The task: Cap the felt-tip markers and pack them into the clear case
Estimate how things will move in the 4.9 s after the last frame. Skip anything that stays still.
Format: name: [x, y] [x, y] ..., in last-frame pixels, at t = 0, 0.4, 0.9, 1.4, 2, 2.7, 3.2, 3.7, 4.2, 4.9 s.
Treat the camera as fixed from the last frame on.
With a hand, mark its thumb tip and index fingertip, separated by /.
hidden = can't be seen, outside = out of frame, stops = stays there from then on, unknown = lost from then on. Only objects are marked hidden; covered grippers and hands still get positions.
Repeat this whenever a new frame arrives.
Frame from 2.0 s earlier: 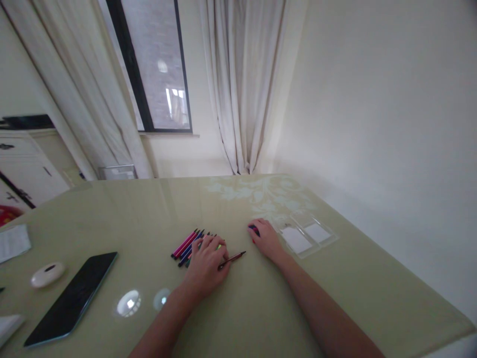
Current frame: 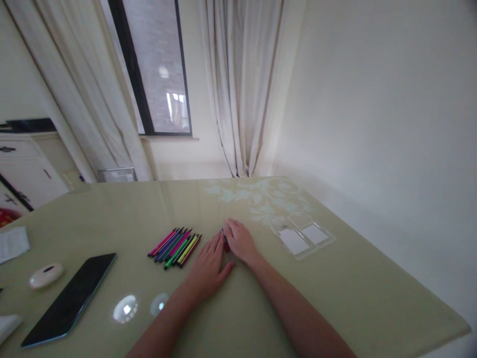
dark brown marker: [191, 251] [191, 251] hidden hidden hidden [200, 247] [203, 242] [203, 242] [205, 240] [208, 240]
dark brown cap: hidden hidden hidden hidden hidden hidden hidden [245, 236] [243, 229] [228, 234]
left hand: [232, 262]/[226, 235] [225, 251]/[219, 231] [211, 240]/[212, 225] [212, 241]/[215, 229] [212, 243]/[216, 234] [197, 249]/[193, 252] [205, 244]/[207, 244] [206, 242]/[208, 239] stops
right hand: [226, 226]/[223, 224] [218, 240]/[216, 235] [212, 259]/[211, 245] [233, 220]/[226, 221] [237, 228]/[233, 230] [238, 234]/[235, 230] [238, 232]/[231, 234] [246, 231]/[244, 238] [243, 232]/[240, 232] [232, 235]/[229, 232]

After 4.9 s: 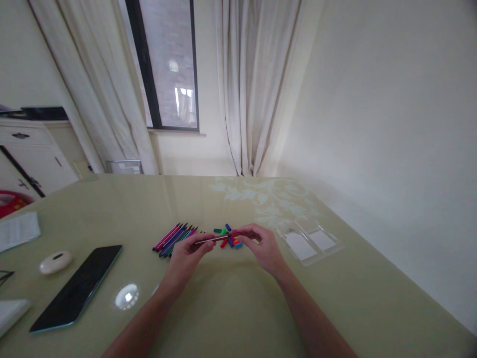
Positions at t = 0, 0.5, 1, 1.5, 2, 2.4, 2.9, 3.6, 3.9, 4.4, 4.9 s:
dark brown marker: [214, 239] [218, 241] [222, 257] [230, 274] stops
yellow marker: [193, 247] [193, 247] [193, 247] [199, 240] [208, 238] [210, 234] [213, 236] [220, 240] [222, 240] [228, 268] [228, 270]
left hand: [215, 242]/[214, 236] [217, 245]/[217, 239] [199, 231]/[200, 227] [196, 244]/[194, 248] [205, 241]/[204, 243] [206, 237]/[206, 232] [208, 239]/[208, 235] [210, 242]/[211, 238] [214, 243]/[214, 240] [189, 238]/[186, 240] [197, 249]/[196, 248]
right hand: [238, 235]/[235, 232] [237, 239]/[235, 235] [234, 252]/[235, 251] [242, 269]/[243, 267] [244, 236]/[239, 236] [244, 230]/[245, 231] [240, 231]/[239, 230] [236, 236]/[233, 233] [236, 237]/[232, 234] [242, 256]/[241, 255] [231, 239]/[226, 233]

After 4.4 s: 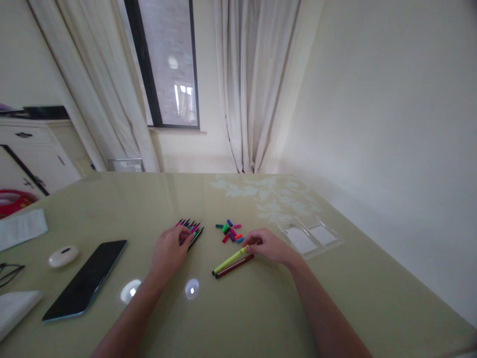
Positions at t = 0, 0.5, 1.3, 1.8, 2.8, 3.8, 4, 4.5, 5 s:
black marker: [196, 238] [202, 238] [207, 228] [215, 228] [223, 235] [231, 256] stops
magenta marker: hidden hidden hidden hidden hidden [191, 231] [194, 234] [200, 237] [203, 226]
black cap: hidden hidden [232, 230] [242, 223] [239, 232] hidden hidden hidden hidden
magenta cap: hidden hidden hidden hidden hidden [242, 234] [242, 234] [245, 231] [244, 221]
left hand: [191, 234]/[189, 236] [200, 244]/[198, 244] [204, 232]/[204, 231] [209, 235]/[209, 230] [215, 240]/[216, 237] [190, 236]/[189, 236] [193, 237]/[191, 237] [200, 240]/[199, 238] [201, 230]/[202, 226]
right hand: [244, 250]/[243, 249] [233, 235]/[228, 229] [234, 231]/[229, 229] [242, 227]/[240, 223] [237, 236]/[235, 230] [249, 249]/[243, 248] [248, 238]/[245, 242] [242, 232]/[242, 235] [244, 221]/[243, 223]

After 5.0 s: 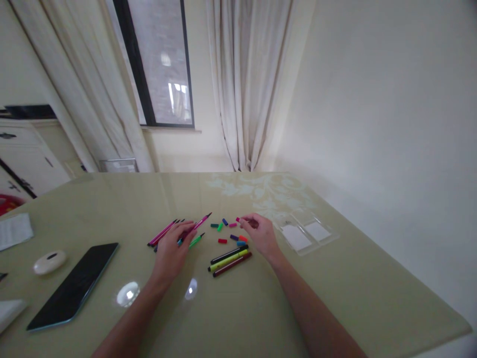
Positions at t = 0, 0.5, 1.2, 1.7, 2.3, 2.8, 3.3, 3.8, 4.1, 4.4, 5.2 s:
magenta marker: [198, 226] [213, 231] [220, 234] [222, 235] [225, 261] [221, 257] stops
bright green marker: [196, 241] [196, 241] [196, 241] [196, 241] [196, 241] [195, 241] [194, 234] [203, 231] [206, 230] [207, 230] [217, 236]
magenta cap: [239, 220] [234, 224] [235, 230] hidden hidden hidden hidden hidden hidden hidden hidden
bright green cap: [220, 228] [220, 228] [220, 228] [220, 228] [220, 228] [219, 229] [225, 228] [230, 228] [232, 229] [232, 227] [230, 233]
left hand: [195, 230]/[197, 226] [207, 235]/[210, 230] [211, 239]/[214, 233] [213, 242]/[215, 236] [183, 231]/[184, 231] [191, 245]/[189, 246] [192, 237]/[191, 237] [201, 232]/[202, 229] [203, 233]/[204, 227] [205, 234]/[205, 228] [210, 240]/[211, 233]
right hand: [239, 220]/[238, 221] [237, 225]/[236, 222] [232, 232]/[230, 230] [231, 234]/[229, 233] [240, 251]/[239, 250] [225, 234]/[219, 227] [230, 236]/[224, 235] [232, 231]/[228, 226] [235, 229]/[231, 227] [235, 227]/[232, 226] [231, 235]/[229, 230]

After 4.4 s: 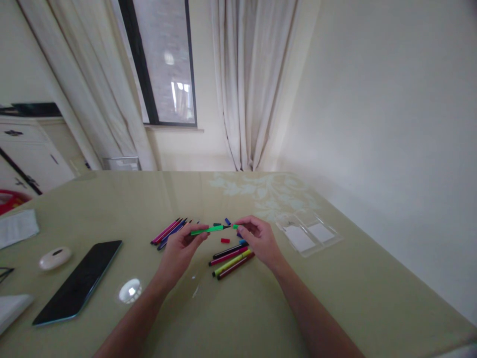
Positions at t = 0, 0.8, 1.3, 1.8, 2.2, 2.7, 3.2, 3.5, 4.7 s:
bright green marker: [211, 230] [220, 235] [222, 239] [230, 257] stops
light blue marker: [191, 231] [191, 231] [191, 231] [191, 231] [190, 233] [209, 225] [214, 229] [215, 230] [222, 247]
light blue cap: [245, 242] [245, 242] [245, 242] [244, 241] [243, 241] [242, 239] [241, 225] [239, 228] hidden
left hand: [208, 233]/[208, 227] [213, 239]/[214, 233] [187, 222]/[190, 219] [186, 237]/[184, 237] [187, 240]/[185, 243] [202, 230]/[201, 231] [207, 233]/[207, 228] [208, 234]/[208, 229] [186, 221]/[188, 219]
right hand: [238, 227]/[235, 225] [234, 234]/[232, 230] [240, 233]/[240, 231] [247, 247]/[243, 245] [247, 237]/[244, 237] [247, 236]/[242, 238] [242, 229]/[243, 226] [239, 231]/[241, 227] [239, 239]/[238, 237]

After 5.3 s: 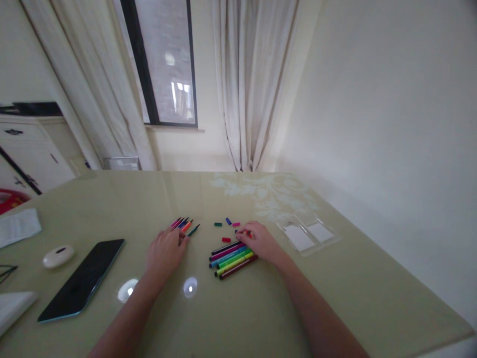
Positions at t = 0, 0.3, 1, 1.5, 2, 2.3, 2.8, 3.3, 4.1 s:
dark green marker: [192, 233] [195, 229] [201, 226] [211, 229] [210, 226] [210, 226] [214, 229] [222, 232] [227, 260]
dark green cap: [218, 224] [218, 224] [231, 227] [237, 224] [240, 227] [242, 224] [239, 225] [239, 228] hidden
left hand: [185, 236]/[184, 239] [188, 233]/[187, 235] [202, 228]/[198, 226] [207, 231]/[206, 226] [206, 229]/[204, 224] [206, 229]/[205, 224] [210, 232]/[208, 227] [215, 237]/[214, 232] [176, 230]/[175, 232]
right hand: [236, 234]/[235, 236] [216, 234]/[214, 228] [230, 231]/[226, 229] [237, 228]/[236, 223] [240, 231]/[243, 227] [242, 228]/[243, 218] [239, 228]/[241, 223] [236, 231]/[237, 228] [244, 245]/[245, 243]

